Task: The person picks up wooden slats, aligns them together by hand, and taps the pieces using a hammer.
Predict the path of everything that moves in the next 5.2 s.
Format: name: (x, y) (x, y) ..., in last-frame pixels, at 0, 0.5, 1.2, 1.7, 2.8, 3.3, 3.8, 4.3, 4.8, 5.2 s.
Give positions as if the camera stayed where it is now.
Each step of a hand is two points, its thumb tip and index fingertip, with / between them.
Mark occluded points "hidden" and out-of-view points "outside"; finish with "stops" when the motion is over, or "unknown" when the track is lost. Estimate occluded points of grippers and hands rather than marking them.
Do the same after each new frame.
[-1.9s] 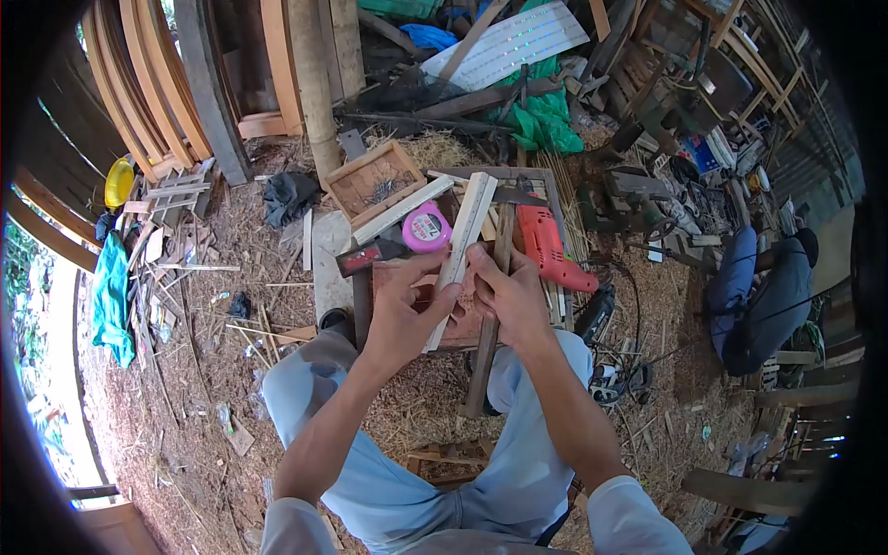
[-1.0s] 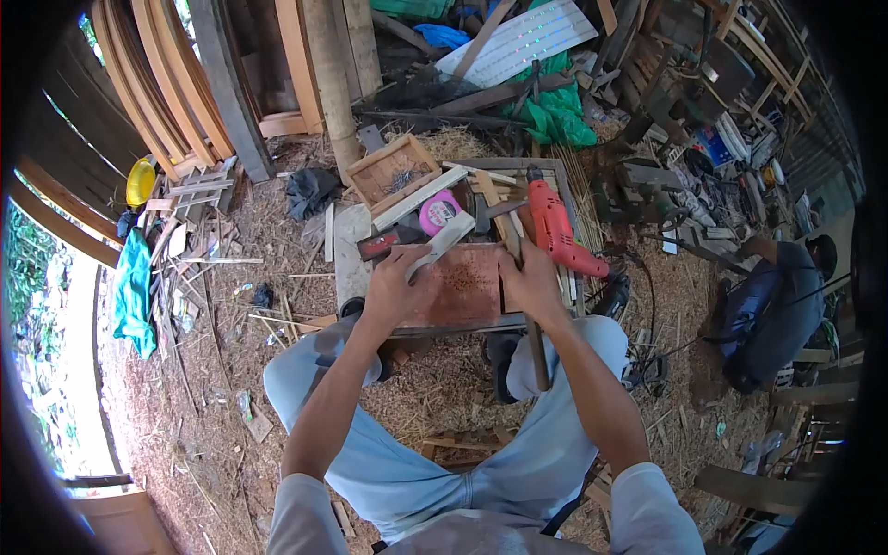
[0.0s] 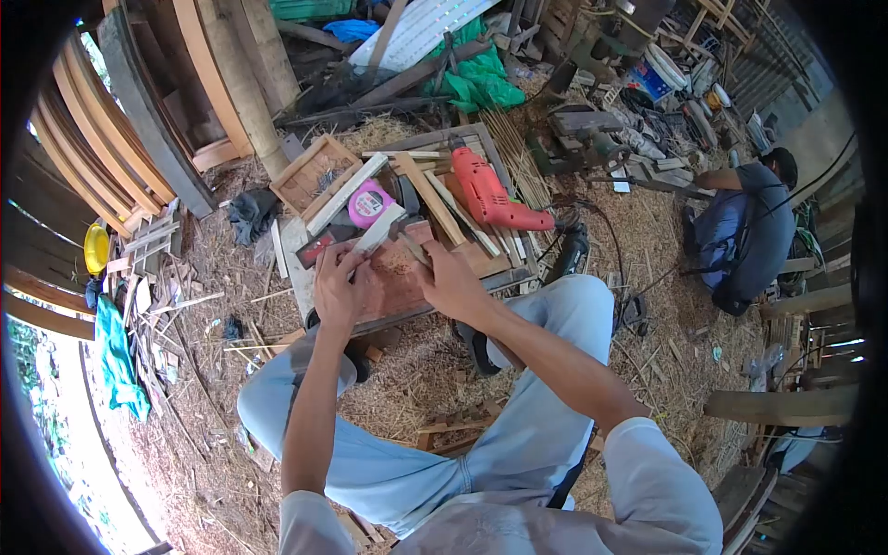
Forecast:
hammer with wooden handle: (437, 277) (423, 275) (412, 272) (409, 266) (431, 216) (422, 232) (423, 268) (425, 247) (424, 245) (418, 238)
pale wooden slat: (369, 240) (368, 240) (366, 241) (365, 242) (362, 250) (366, 245) (367, 241) (369, 233) (381, 223) (373, 225)
left hand: (363, 262)/(361, 252) (360, 261)/(360, 258) (358, 266)/(359, 263) (359, 262)/(359, 261) (359, 264)/(358, 262) (354, 271)/(357, 259) (357, 264)/(357, 262) (368, 251)/(362, 232) (373, 251)/(370, 229) (354, 245)/(352, 224)
right hand: (417, 261)/(422, 253) (410, 263)/(419, 252) (405, 268)/(413, 253) (403, 266)/(412, 254) (380, 221)/(369, 216) (404, 230)/(382, 205) (409, 262)/(385, 233) (385, 232)/(392, 234) (384, 241)/(391, 230) (383, 233)/(389, 224)

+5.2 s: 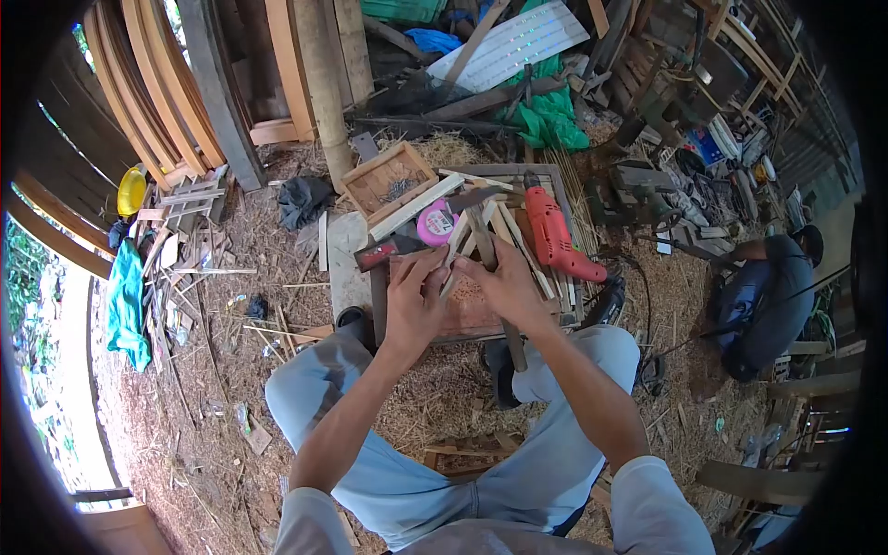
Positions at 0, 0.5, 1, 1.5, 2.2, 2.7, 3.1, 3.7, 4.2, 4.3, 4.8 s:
pale wooden slat: (452, 247) (427, 237) (423, 258) (431, 250) (438, 247) stops
pale wooden slat: (465, 253) (455, 272) (446, 288) (444, 280) (439, 283) (453, 276) (455, 274) stops
left hand: (429, 263)/(431, 242) (415, 258)/(420, 242) (408, 256)/(415, 247) (420, 260)/(419, 250) (425, 268)/(422, 257) (427, 273)/(418, 268) (436, 280)/(424, 275) stops
right hand: (461, 258)/(467, 249) (469, 252)/(467, 252) (459, 257)/(456, 250) (458, 257)/(454, 238) (456, 260)/(465, 243) (464, 259)/(473, 240) (461, 263)/(471, 239) stops

